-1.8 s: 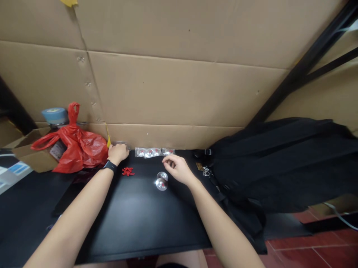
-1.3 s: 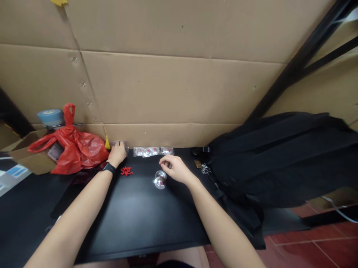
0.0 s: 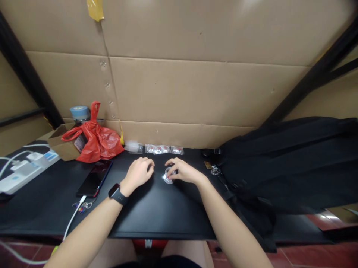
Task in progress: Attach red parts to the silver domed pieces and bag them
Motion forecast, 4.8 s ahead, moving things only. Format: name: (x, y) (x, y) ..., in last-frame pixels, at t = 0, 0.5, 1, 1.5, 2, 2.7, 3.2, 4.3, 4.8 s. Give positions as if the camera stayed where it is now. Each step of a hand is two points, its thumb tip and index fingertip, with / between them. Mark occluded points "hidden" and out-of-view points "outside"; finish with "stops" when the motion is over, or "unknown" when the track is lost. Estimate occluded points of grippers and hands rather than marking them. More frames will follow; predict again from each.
silver domed piece: (168, 176) (164, 168) (168, 163) (187, 167) (187, 168) hidden hidden (187, 172) hidden
silver domed piece: (169, 180) (169, 180) (169, 180) (169, 180) (169, 180) (169, 178) (162, 180) (186, 170) (186, 172)
small red plastic part: hidden (160, 168) (159, 165) (142, 162) hidden hidden hidden hidden hidden
small red plastic part: hidden hidden hidden (170, 172) (170, 172) (168, 174) (162, 177) (142, 162) hidden
left hand: (151, 166)/(154, 167) (161, 170)/(161, 168) (154, 164)/(154, 166) (139, 162)/(139, 163) (140, 161)/(141, 161) (165, 175)/(164, 175) (162, 177)/(160, 180) (143, 165)/(141, 162) (142, 168)/(144, 163)
right hand: (168, 178)/(166, 178) (162, 167)/(163, 166) (162, 169)/(163, 157) (187, 172)/(185, 163) (187, 177)/(183, 168) (174, 176)/(169, 167) (164, 182)/(163, 178) (183, 163)/(182, 161) (183, 157)/(184, 153)

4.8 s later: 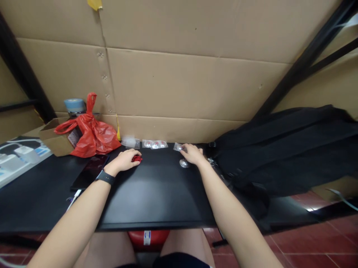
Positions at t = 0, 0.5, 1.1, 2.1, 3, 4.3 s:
small clear plastic bag: (179, 147) (184, 147) (166, 158) (170, 150) (132, 140) (130, 144)
silver domed piece: hidden hidden (168, 154) (171, 155) (168, 154) (156, 155)
small red plastic part: hidden hidden hidden hidden (168, 154) (153, 157)
left hand: (139, 162)/(142, 157) (140, 162)/(143, 158) (151, 161)/(153, 156) (160, 166)/(166, 153) (136, 148)/(136, 144) (155, 158)/(155, 156)
right hand: (181, 150)/(181, 147) (186, 148)/(183, 146) (170, 150)/(171, 152) (176, 139)/(176, 141) (167, 158)/(166, 154) (153, 160)/(156, 149)

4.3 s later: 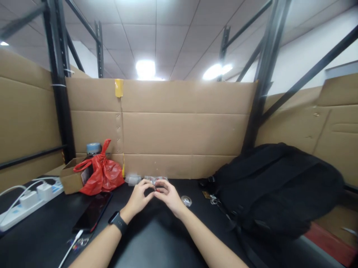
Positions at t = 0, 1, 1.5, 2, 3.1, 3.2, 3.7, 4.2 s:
silver domed piece: (157, 189) (185, 198) (188, 203) hidden hidden hidden hidden hidden
silver domed piece: hidden (172, 198) (172, 198) (169, 197) (151, 197) (151, 198) (185, 199) (184, 201)
small red plastic part: hidden (173, 198) (173, 198) (169, 197) (152, 199) (152, 202) (141, 194) hidden
left hand: (156, 193)/(157, 191) (159, 194)/(156, 171) unknown
right hand: (154, 194)/(157, 184) (186, 204)/(182, 197) (185, 203)/(182, 193) (172, 198)/(170, 198) (156, 201)/(155, 204) (157, 202)/(156, 206) (185, 194)/(187, 198) (183, 195)/(184, 197)

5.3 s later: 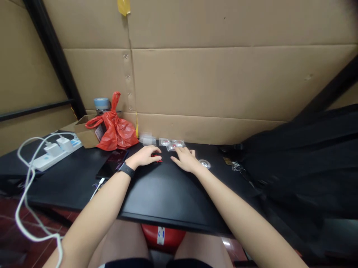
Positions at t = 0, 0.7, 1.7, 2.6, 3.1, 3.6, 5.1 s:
small clear plastic bag: (173, 147) (176, 160) (183, 147) (148, 139) stops
silver domed piece: hidden (178, 158) (181, 160) (179, 163) (174, 154) (177, 151) (200, 163)
small red plastic part: hidden hidden hidden (178, 162) (175, 155) (171, 152) hidden
left hand: (161, 158)/(161, 154) (161, 159)/(161, 156) (176, 160)/(183, 155) (154, 146)/(153, 145) (158, 148)/(159, 146) (167, 151)/(167, 153) (180, 167)/(178, 169)
right hand: (172, 157)/(172, 150) (178, 151)/(181, 154) (188, 140)/(189, 143) (178, 170)/(173, 166) (172, 160)/(173, 152) (176, 157)/(178, 147) (202, 170)/(196, 164)

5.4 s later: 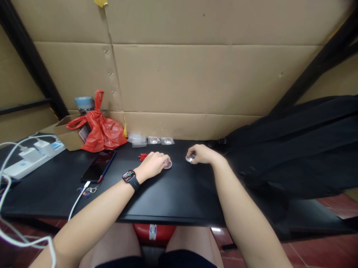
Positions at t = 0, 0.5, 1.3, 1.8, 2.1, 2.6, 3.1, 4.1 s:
small clear plastic bag: (167, 141) (167, 141) (167, 141) (167, 141) (168, 142) (170, 148) (167, 155) (177, 146)
silver domed piece: (167, 164) (164, 154) (192, 157) stops
small red plastic part: (167, 164) (167, 159) (142, 154) hidden hidden hidden hidden hidden
left hand: (166, 163)/(169, 164) (162, 158)/(167, 149) (143, 154)/(145, 146) (144, 152)/(147, 148) (144, 151)/(149, 149) (147, 154)/(150, 150) (150, 155)/(152, 152) (154, 158)/(157, 155)
right hand: (194, 163)/(188, 159) (169, 164)/(165, 149) (195, 165)/(189, 157) (170, 154)/(172, 147) (165, 153)/(168, 146) (173, 152)/(169, 150) (170, 161)/(168, 155) (179, 137)/(180, 140)

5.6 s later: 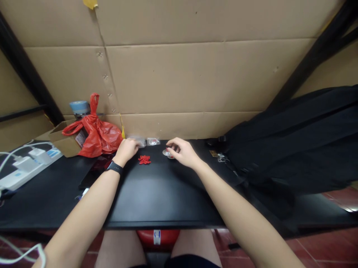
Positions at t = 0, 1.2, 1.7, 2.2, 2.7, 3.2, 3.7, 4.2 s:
silver domed piece: (168, 152) (166, 153) (163, 148) (163, 152) (178, 146) (194, 156) hidden hidden
small red plastic part: hidden hidden (162, 149) (161, 153) (148, 150) (143, 155) hidden hidden
left hand: (138, 147)/(141, 147) (139, 147)/(139, 149) (158, 154)/(159, 151) (160, 152)/(160, 152) (147, 151)/(146, 152) (143, 153)/(144, 155) (145, 152)/(148, 154) (156, 156)/(160, 156)
right hand: (169, 149)/(167, 147) (166, 152)/(166, 152) (166, 143)/(168, 147) (162, 147)/(163, 150) (175, 149)/(175, 145) (195, 161)/(193, 153) (184, 159)/(178, 152) (172, 159)/(167, 158)

